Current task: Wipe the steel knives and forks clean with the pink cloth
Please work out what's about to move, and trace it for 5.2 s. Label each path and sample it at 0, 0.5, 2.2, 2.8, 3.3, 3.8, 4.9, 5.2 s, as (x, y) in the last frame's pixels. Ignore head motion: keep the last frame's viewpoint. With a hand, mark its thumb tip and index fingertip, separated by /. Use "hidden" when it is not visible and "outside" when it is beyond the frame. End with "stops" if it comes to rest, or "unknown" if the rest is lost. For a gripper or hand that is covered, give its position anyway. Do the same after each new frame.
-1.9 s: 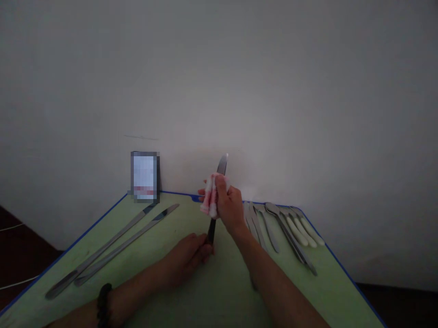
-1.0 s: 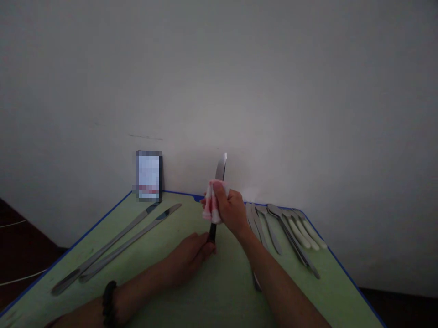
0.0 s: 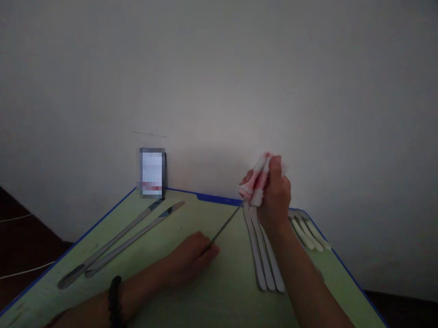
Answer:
steel table knife: (244, 202) (226, 207) (234, 202) (248, 200) (241, 203) (246, 202) (238, 201) (244, 206)
pink and white cloth: (257, 180) (229, 192) (238, 184) (258, 178) (244, 182) (255, 178) (243, 182) (251, 182)
left hand: (217, 246)/(207, 260) (221, 240)/(210, 257) (220, 242)/(214, 253) (219, 242)/(217, 261) (219, 246)/(213, 264) (219, 246)/(211, 264) (217, 241)/(215, 259) (223, 252)/(221, 269)
right hand: (280, 153)/(255, 173) (234, 168)/(231, 186) (247, 160)/(229, 178) (277, 154)/(253, 166) (258, 161)/(237, 173) (275, 154)/(251, 166) (256, 158)/(239, 171) (265, 156)/(245, 169)

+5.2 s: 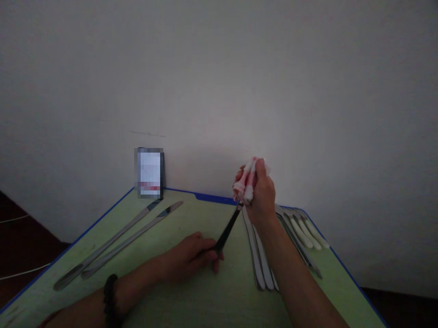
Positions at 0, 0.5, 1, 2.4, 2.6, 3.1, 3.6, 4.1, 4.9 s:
steel table knife: (240, 206) (234, 201) (239, 201) (240, 199) (240, 199) (244, 199) (242, 198) (239, 196) (235, 192)
pink and white cloth: (247, 181) (236, 185) (246, 179) (249, 177) (248, 178) (256, 176) (250, 178) (243, 181) (234, 187)
left hand: (219, 251)/(218, 269) (216, 243)/(212, 262) (216, 246)/(213, 263) (214, 238)/(205, 258) (215, 240)/(205, 259) (213, 245)/(208, 263) (214, 243)/(204, 262) (212, 241)/(210, 253) (213, 247)/(220, 250)
right hand: (261, 155)/(242, 168) (251, 161)/(230, 169) (263, 152)/(238, 162) (268, 150)/(244, 161) (264, 152)/(241, 162) (276, 150)/(251, 160) (271, 151)/(245, 161) (259, 155)/(235, 165) (245, 157)/(224, 171)

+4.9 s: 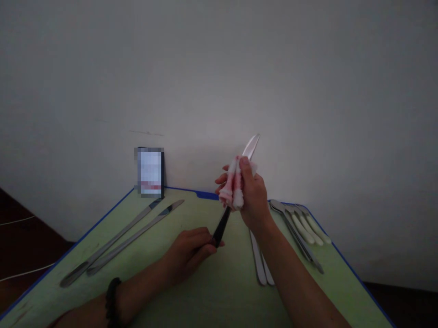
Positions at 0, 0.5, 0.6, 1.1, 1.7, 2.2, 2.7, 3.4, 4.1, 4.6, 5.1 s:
steel table knife: (235, 190) (238, 192) (239, 190) (235, 185) (235, 183) (231, 184) (224, 182) (238, 176) (168, 196) (184, 215) (199, 236)
pink and white cloth: (234, 184) (237, 183) (237, 183) (230, 186) (228, 187) (224, 187) (216, 191) (233, 187) (210, 221) (208, 240) (234, 269)
left hand: (215, 244)/(221, 247) (216, 248)/(227, 245) (216, 247)/(224, 247) (214, 239)/(213, 245) (214, 236)/(214, 241) (214, 231)/(210, 240) (209, 227)/(208, 237) (209, 224)/(208, 227) (116, 154)/(101, 178) (150, 176)/(138, 208) (171, 195)/(154, 222)
right hand: (245, 154)/(225, 169) (249, 153)/(229, 166) (247, 154)/(228, 166) (238, 157)/(221, 172) (234, 162)/(226, 181) (230, 165)/(221, 181) (223, 165)/(214, 182) (233, 160)/(225, 176) (190, 214)/(202, 224) (187, 226)/(207, 243) (206, 257)/(231, 260)

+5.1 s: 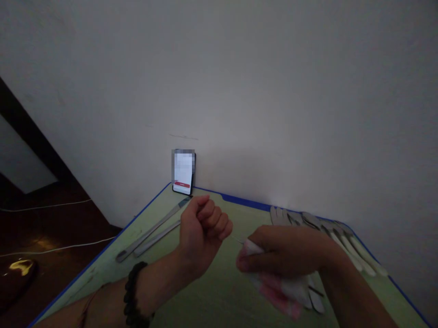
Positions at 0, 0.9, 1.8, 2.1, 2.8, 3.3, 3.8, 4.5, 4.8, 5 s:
steel table knife: (237, 240) (236, 201) (241, 221) (244, 227) (233, 183) (243, 209) (235, 186) (243, 211) (244, 226) (239, 228)
pink and white cloth: (275, 281) (306, 246) (277, 254) (254, 250) (276, 202) (246, 217) (267, 195) (253, 213) (241, 230) (241, 234)
left hand: (209, 196)/(196, 219) (179, 153)/(192, 172) (226, 222)/(213, 248) (236, 219)/(215, 251) (183, 167)/(169, 191) (218, 197)/(196, 230) (183, 167)/(158, 199) (217, 210)/(192, 242) (238, 225)/(215, 249) (234, 226)/(206, 246)
right hand: (244, 262)/(270, 271) (275, 236)/(280, 243) (247, 244)/(261, 249) (234, 237)/(246, 241) (268, 202)/(268, 207) (240, 219)/(242, 220) (261, 198)/(257, 191) (253, 215)/(252, 215) (235, 230)/(239, 229) (229, 234)/(234, 232)

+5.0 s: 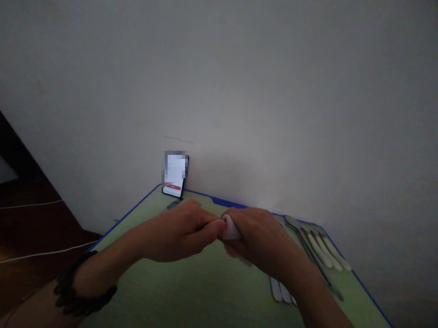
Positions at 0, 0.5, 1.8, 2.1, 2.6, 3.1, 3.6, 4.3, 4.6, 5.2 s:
steel table knife: (231, 228) (222, 189) (220, 200) (232, 224) (232, 213) (236, 228) (234, 229) (233, 216) (220, 197) (188, 200)
pink and white cloth: (232, 233) (273, 207) (273, 248) (255, 255) (256, 245) (246, 251) (236, 251) (252, 249) (253, 238) (232, 248)
left hand: (228, 225)/(202, 244) (182, 172)/(149, 197) (193, 176)/(187, 181) (221, 217)/(213, 216) (211, 194)/(203, 198) (216, 217)/(221, 221) (221, 218)/(224, 222) (212, 199)/(210, 200) (179, 157)/(186, 164) (138, 150)/(144, 176)
right hand: (221, 234)/(225, 232) (259, 205)/(261, 207) (249, 234)/(250, 245) (230, 241)/(240, 250) (247, 228)/(236, 235) (234, 227)/(226, 241) (223, 228)/(221, 241) (237, 231)/(229, 238) (243, 219)/(237, 232) (220, 226)/(209, 239)

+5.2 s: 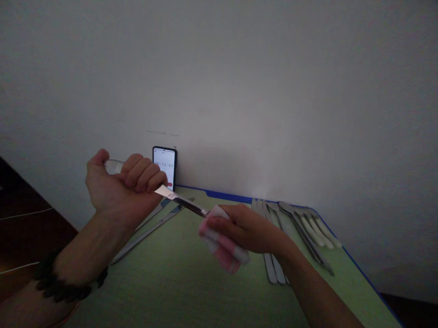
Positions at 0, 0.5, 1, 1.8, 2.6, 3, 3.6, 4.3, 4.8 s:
steel table knife: (172, 196) (162, 196) (166, 200) (177, 212) (162, 201) (163, 198) (167, 200) (166, 194) (178, 207)
pink and white cloth: (222, 241) (217, 243) (225, 247) (188, 248) (222, 248) (200, 242) (208, 249) (225, 242) (193, 231)
left hand: (109, 147)/(119, 176) (100, 138)/(105, 174) (107, 141)/(109, 176) (142, 162)/(141, 196) (107, 142)/(108, 175) (112, 143)/(118, 180) (125, 154)/(118, 182) (109, 144)/(107, 173) (147, 167)/(145, 189)
right hand: (207, 220)/(199, 233) (204, 225)/(194, 236) (210, 229)/(206, 240) (181, 223)/(187, 234) (206, 227)/(208, 239) (194, 218)/(190, 216) (193, 230)/(196, 245) (209, 226)/(209, 236) (187, 222)/(196, 220)

